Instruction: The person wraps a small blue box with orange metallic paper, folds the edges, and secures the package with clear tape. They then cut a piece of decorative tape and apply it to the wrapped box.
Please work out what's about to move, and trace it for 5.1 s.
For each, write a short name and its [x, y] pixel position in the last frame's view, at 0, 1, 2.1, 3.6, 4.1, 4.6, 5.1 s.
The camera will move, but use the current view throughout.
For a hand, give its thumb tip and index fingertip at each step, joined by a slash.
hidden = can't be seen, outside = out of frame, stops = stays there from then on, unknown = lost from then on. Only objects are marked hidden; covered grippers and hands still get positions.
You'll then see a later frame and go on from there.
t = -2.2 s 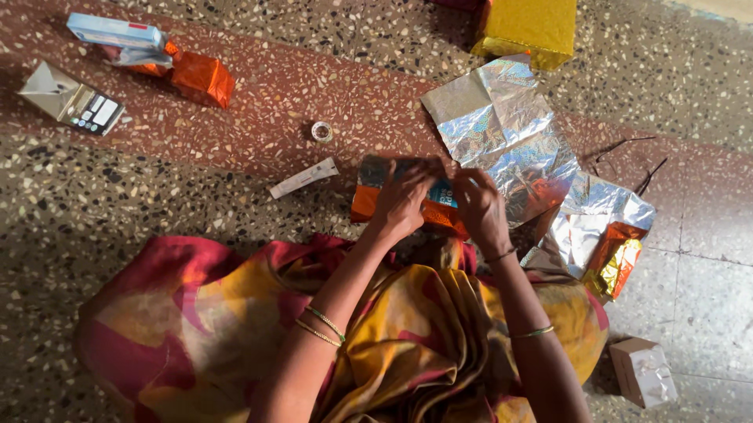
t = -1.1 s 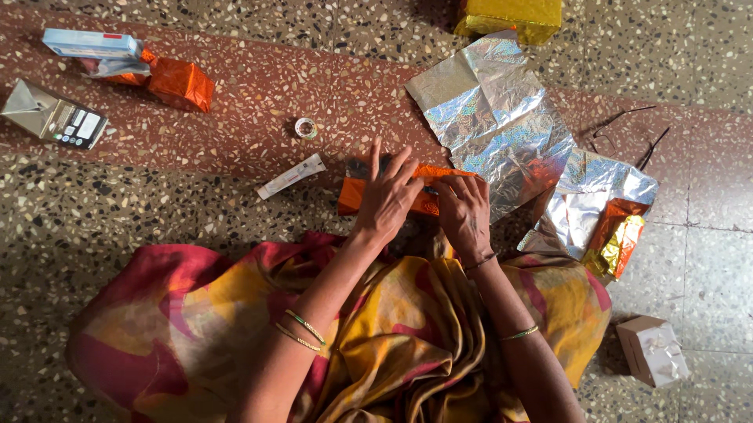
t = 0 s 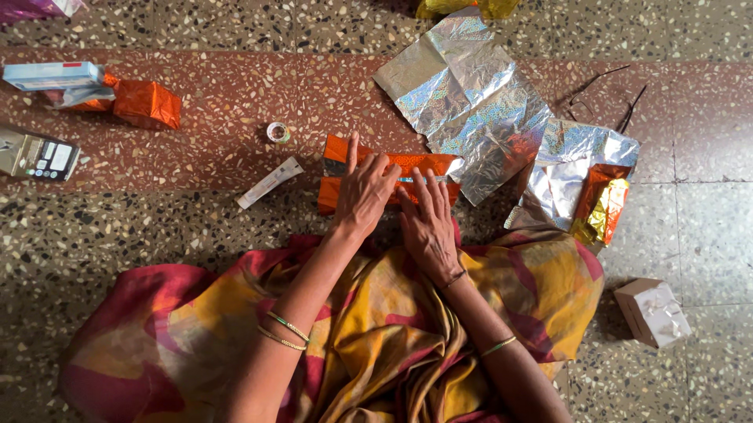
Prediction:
left hand: [385, 176]/[392, 170] [332, 145]/[339, 144] [387, 202]/[396, 172] [397, 202]/[401, 174] stops
right hand: [402, 215]/[400, 187] [413, 207]/[404, 187] [409, 232]/[408, 204] [464, 176]/[458, 165] [446, 190]/[456, 175] [429, 197]/[437, 190] [443, 184]/[447, 175]

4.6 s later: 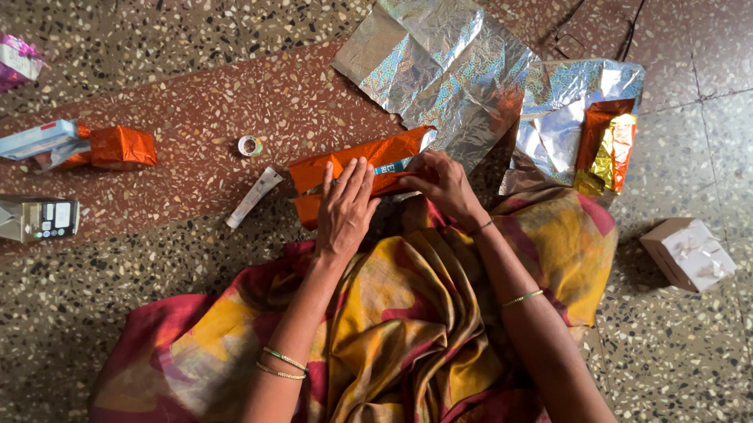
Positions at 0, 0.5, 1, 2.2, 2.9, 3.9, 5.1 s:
left hand: [376, 200]/[369, 166] [373, 198]/[371, 164] [371, 193]/[385, 166] [359, 194]/[354, 170] [374, 212]/[368, 170] [393, 213]/[374, 169] [386, 215]/[372, 173]
right hand: [404, 182]/[412, 174] [413, 168]/[418, 156] [414, 162]/[418, 152] [392, 194]/[381, 162] [386, 198]/[376, 170] [431, 142]/[431, 147] [469, 153]/[467, 150]

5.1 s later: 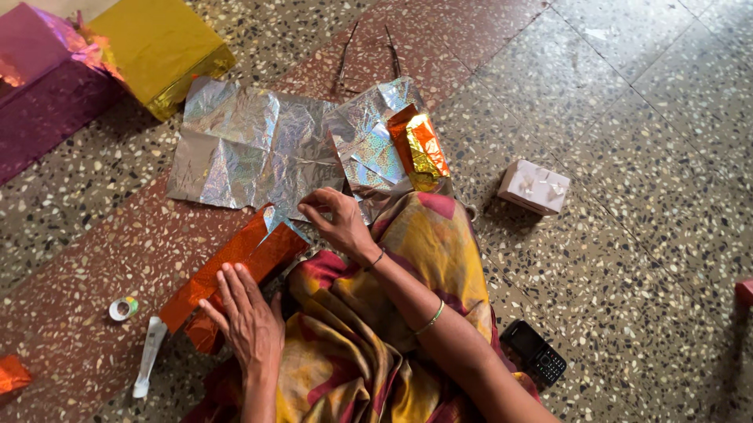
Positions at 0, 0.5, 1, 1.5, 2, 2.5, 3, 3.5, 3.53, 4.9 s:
silver foil sheet with orange and gold scraps: [386, 141] [386, 141] [395, 145] [372, 132] [220, 118] [282, 127] [280, 137] stops
right hand: [302, 207]/[303, 204] [313, 220]/[312, 210] [428, 158]/[447, 143] [395, 128]/[399, 116] [272, 93]/[266, 82] [307, 122]/[313, 108] [412, 138]/[426, 120] [409, 152]/[409, 132] [408, 151]/[408, 132] [416, 130]/[414, 127]

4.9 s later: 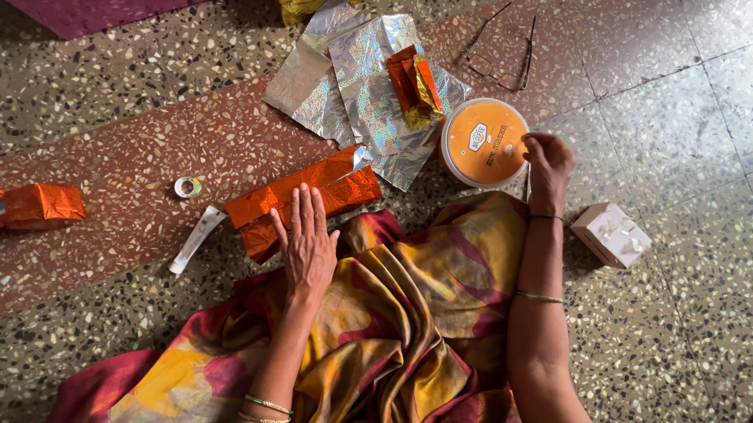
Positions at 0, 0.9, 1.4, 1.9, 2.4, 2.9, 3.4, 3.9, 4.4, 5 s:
strip of clear tape: [518, 149] [504, 147] [327, 188] [328, 184] [330, 186] [330, 184] [330, 184] [330, 185] [332, 186] [331, 191]
right hand: [530, 138]/[529, 135] [509, 140]/[517, 132] [328, 191]/[324, 172] [327, 187]/[323, 172] [331, 187]/[326, 173] [329, 189]/[325, 167] [331, 190]/[333, 182] [336, 190]/[327, 171] [352, 171]/[344, 150] [363, 217]/[326, 194]

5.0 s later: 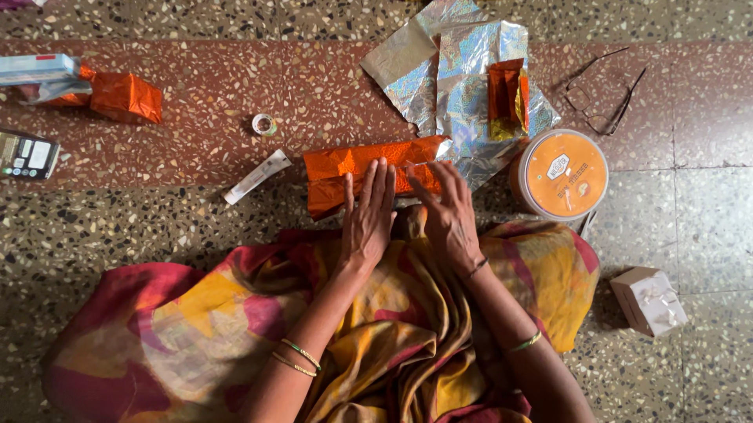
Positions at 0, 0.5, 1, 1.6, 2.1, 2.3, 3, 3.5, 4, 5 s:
right hand: [434, 204]/[410, 170] [437, 180]/[418, 151] [437, 198]/[415, 166] [435, 197]/[415, 167] [506, 185]/[497, 151] [602, 200]/[619, 177] [587, 224]/[596, 213] [587, 204]/[607, 195] [573, 184]/[578, 182] [577, 186]/[579, 184]

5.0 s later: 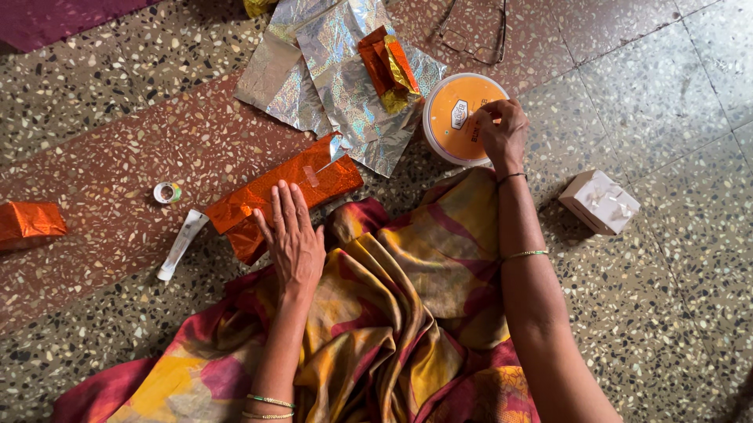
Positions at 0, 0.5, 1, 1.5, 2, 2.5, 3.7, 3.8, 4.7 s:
right hand: [481, 114]/[483, 111] [473, 117]/[478, 117] [488, 115]/[479, 101] [485, 119]/[473, 104] [488, 113]/[483, 104] [510, 104]/[518, 87] [475, 124]/[464, 119] [475, 122]/[465, 120] [485, 116]/[481, 113]

